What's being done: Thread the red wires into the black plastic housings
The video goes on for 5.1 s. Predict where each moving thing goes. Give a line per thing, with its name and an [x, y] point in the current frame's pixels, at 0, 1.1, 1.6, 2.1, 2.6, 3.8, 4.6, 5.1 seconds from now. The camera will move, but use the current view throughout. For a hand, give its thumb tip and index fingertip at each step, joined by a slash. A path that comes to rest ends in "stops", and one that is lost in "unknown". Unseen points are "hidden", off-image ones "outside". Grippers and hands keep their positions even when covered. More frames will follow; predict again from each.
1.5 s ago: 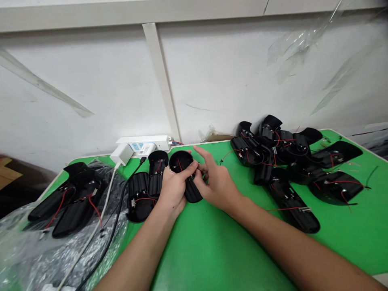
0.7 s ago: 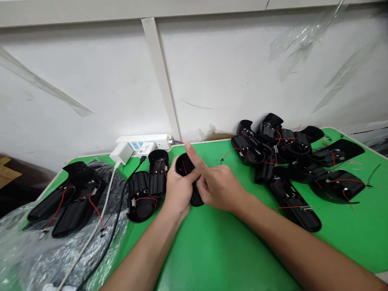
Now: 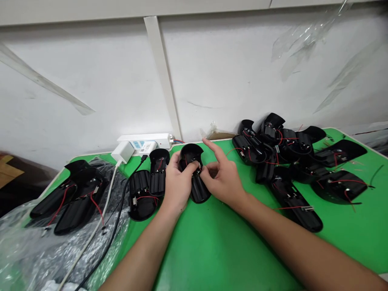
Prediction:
black plastic housing with red wire: [195, 173] [191, 176] [178, 166] [178, 162] [183, 157] [206, 147] [205, 145] [204, 144]
left hand: [199, 161]/[191, 153] [198, 169]/[182, 149] [180, 157]/[161, 154] [183, 152]/[175, 152] [182, 147]/[181, 144] [183, 150]/[180, 149] [205, 162]/[205, 169] [240, 200]/[233, 199]
right hand: [204, 171]/[202, 141] [204, 175]/[199, 146] [197, 172]/[191, 162] [199, 165]/[196, 160] [206, 156]/[202, 154] [212, 159]/[214, 134] [212, 156]/[211, 157] [211, 164]/[204, 151]

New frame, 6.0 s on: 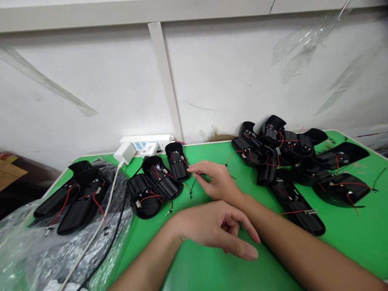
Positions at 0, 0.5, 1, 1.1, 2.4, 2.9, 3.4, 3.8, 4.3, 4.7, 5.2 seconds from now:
black plastic housing with red wire: [177, 162] [178, 150] stops
black plastic housing with red wire: [248, 151] [248, 145] [251, 143] [248, 143] [193, 164] [159, 159] [164, 160] [165, 159] [168, 159] stops
left hand: [262, 275]/[263, 248] [262, 259]/[260, 239] [263, 248]/[260, 229] [263, 246]/[260, 227] [202, 160]/[206, 156] [165, 151]/[171, 150] [169, 152]/[176, 152] [171, 152]/[177, 152] [174, 151]/[180, 151] stops
right hand: [196, 174]/[187, 174] [221, 158]/[222, 146] [226, 154]/[227, 142] [226, 155]/[228, 142] [208, 169]/[205, 141] [211, 169]/[205, 160] [197, 177]/[191, 163] [195, 184]/[189, 167] [193, 178]/[189, 169] [194, 177]/[189, 169] [197, 176]/[194, 172]

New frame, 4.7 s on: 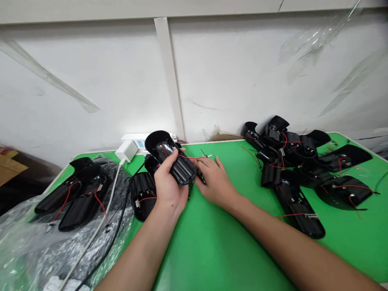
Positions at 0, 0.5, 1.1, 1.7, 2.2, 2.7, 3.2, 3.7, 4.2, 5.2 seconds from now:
black plastic housing with red wire: [170, 157] [172, 156] [172, 157] [172, 157] [173, 157] [171, 157] [163, 157] [165, 158] [169, 158] [193, 164]
left hand: [177, 149]/[183, 151] [178, 150]/[184, 151] [179, 150]/[184, 150] [179, 150]/[185, 151] [180, 150]/[185, 151] [177, 150]/[182, 151] [170, 150]/[177, 150] [170, 151]/[178, 151] [178, 147]/[183, 149] [201, 157]/[194, 157]
right hand: [196, 176]/[191, 168] [198, 175]/[195, 171] [208, 166]/[209, 164] [198, 174]/[191, 166] [206, 169]/[203, 170] [202, 167]/[205, 170] [214, 169]/[207, 166] [215, 168]/[208, 165] [214, 165]/[211, 167] [208, 156]/[208, 151]

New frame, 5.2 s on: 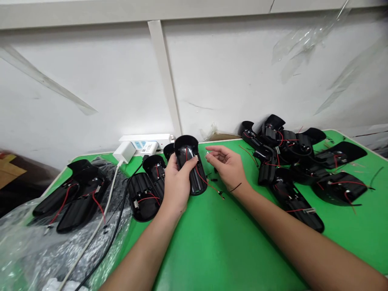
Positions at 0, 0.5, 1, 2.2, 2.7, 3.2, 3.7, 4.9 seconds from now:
black plastic housing with red wire: [190, 164] [190, 166] [191, 166] [191, 166] [190, 167] [188, 167] [190, 170] [192, 173]
left hand: [198, 157]/[191, 157] [197, 160]/[191, 159] [196, 160]/[192, 159] [196, 160]/[191, 158] [197, 161]/[189, 155] [194, 160]/[185, 150] [197, 156]/[193, 153] [207, 160]/[201, 161]
right hand: [205, 156]/[205, 151] [201, 161]/[203, 157] [200, 162]/[201, 158] [200, 162]/[201, 159] [199, 163]/[201, 154] [198, 163]/[200, 157] [199, 166]/[199, 178] [204, 169]/[215, 183]

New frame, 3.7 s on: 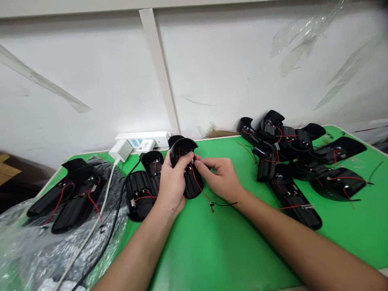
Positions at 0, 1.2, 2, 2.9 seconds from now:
black plastic housing with red wire: [187, 167] [190, 171] [193, 168] [191, 174]
left hand: [194, 153]/[190, 151] [204, 157]/[198, 158] [187, 148]/[199, 153] [174, 145]/[192, 156]
right hand: [196, 163]/[197, 176] [201, 166]/[213, 181] [202, 163]/[211, 179] [198, 171]/[210, 182]

